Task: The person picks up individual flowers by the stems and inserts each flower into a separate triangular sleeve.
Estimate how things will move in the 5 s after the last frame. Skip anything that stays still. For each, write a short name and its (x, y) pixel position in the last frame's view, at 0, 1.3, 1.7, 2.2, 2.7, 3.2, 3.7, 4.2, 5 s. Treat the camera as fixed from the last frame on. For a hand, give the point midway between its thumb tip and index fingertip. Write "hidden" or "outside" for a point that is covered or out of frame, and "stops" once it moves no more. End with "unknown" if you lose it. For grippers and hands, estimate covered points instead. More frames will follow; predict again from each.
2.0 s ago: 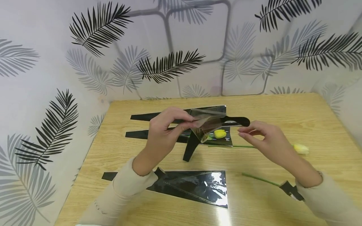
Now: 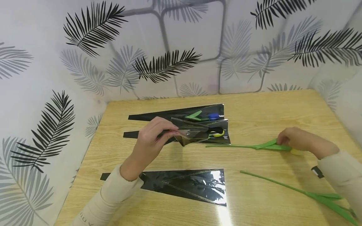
black triangular flower sleeve: (187, 134) (177, 136) (178, 137) (178, 138) (182, 144) (186, 149) (186, 152) (187, 153) (190, 151)
cream white tulip: (260, 147) (268, 135) (270, 135) (267, 135) (246, 141) (235, 143) (227, 144) (217, 149) (213, 148)
left hand: (179, 131) (177, 133) (178, 135) (177, 135) (184, 141) (188, 143) (193, 143) (197, 143) (205, 143)
right hand: (274, 141) (285, 136) (291, 139) (286, 139) (267, 144) (253, 146) (247, 146) (241, 150) (230, 150)

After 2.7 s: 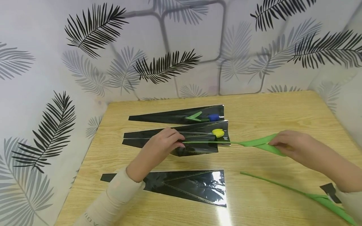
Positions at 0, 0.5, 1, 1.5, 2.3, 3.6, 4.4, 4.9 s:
black triangular flower sleeve: (182, 145) (186, 150) (187, 153) (187, 154) (190, 152) (189, 151) (186, 152) (195, 148)
cream white tulip: (246, 144) (234, 145) (228, 146) (219, 150) (213, 150) (214, 151) (218, 154) (215, 147)
left hand: (185, 142) (188, 144) (193, 144) (198, 144) (205, 144) (211, 144) (216, 146) (211, 140)
right hand: (267, 145) (253, 147) (247, 147) (241, 151) (230, 151) (232, 153) (233, 155) (239, 147)

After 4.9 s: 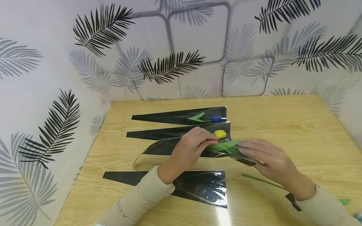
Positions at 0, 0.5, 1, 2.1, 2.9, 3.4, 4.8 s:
black triangular flower sleeve: (198, 148) (201, 136) (201, 136) (202, 142) (200, 143) (201, 143) (196, 134)
cream white tulip: (218, 148) (210, 131) (210, 131) (216, 136) (214, 142) (213, 144) (203, 128)
left hand: (215, 140) (204, 123) (202, 124) (209, 132) (213, 135) (211, 135) (198, 122)
right hand: (242, 148) (257, 125) (247, 126) (238, 138) (234, 144) (233, 145) (254, 115)

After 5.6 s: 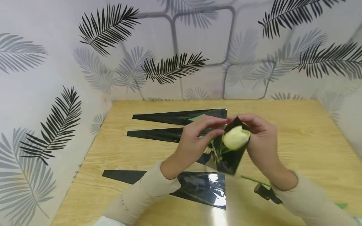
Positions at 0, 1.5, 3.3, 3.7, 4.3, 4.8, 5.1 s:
black triangular flower sleeve: (221, 156) (212, 197) (206, 187) (206, 185) (214, 167) (212, 143) (215, 133)
cream white tulip: (223, 149) (221, 218) (223, 220) (228, 215) (228, 177) (217, 143) (200, 134)
left hand: (220, 127) (220, 177) (221, 212) (224, 205) (225, 172) (214, 144) (207, 131)
right hand: (229, 122) (228, 176) unknown

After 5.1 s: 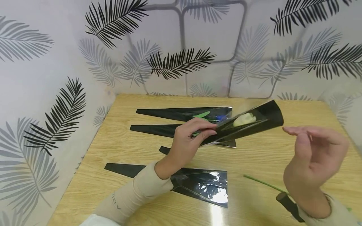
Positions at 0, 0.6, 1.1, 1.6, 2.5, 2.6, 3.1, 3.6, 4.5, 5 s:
black triangular flower sleeve: (222, 132) (224, 131) (214, 131) (200, 141) (196, 148) (196, 148) (176, 148) stops
cream white tulip: (206, 132) (201, 133) (200, 137) (190, 144) (190, 151) stops
black triangular flower sleeve: (180, 181) (180, 181) (180, 181) (180, 181) (180, 181) (180, 181) (183, 183) (181, 181) (182, 176) (193, 163)
left hand: (214, 129) (216, 130) (214, 135) (208, 141) (206, 149) (206, 150) (205, 168) (205, 179) (209, 177) (212, 155)
right hand: (294, 130) (239, 132) (229, 135) (218, 145) (207, 177) (206, 180) (208, 182) (210, 182) (216, 178) (243, 138)

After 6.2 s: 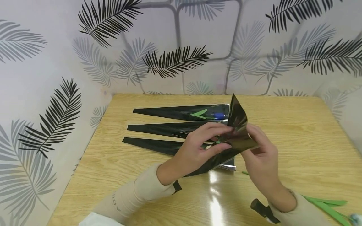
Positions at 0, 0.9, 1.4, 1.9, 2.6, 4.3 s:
black triangular flower sleeve: (218, 159) (230, 163) (226, 158) (219, 156) (210, 159) (202, 157)
left hand: (227, 138) (229, 142) (222, 138) (214, 137) (211, 141) (205, 142)
right hand: (233, 131) (237, 135) (241, 135) (241, 138) (280, 165) unknown

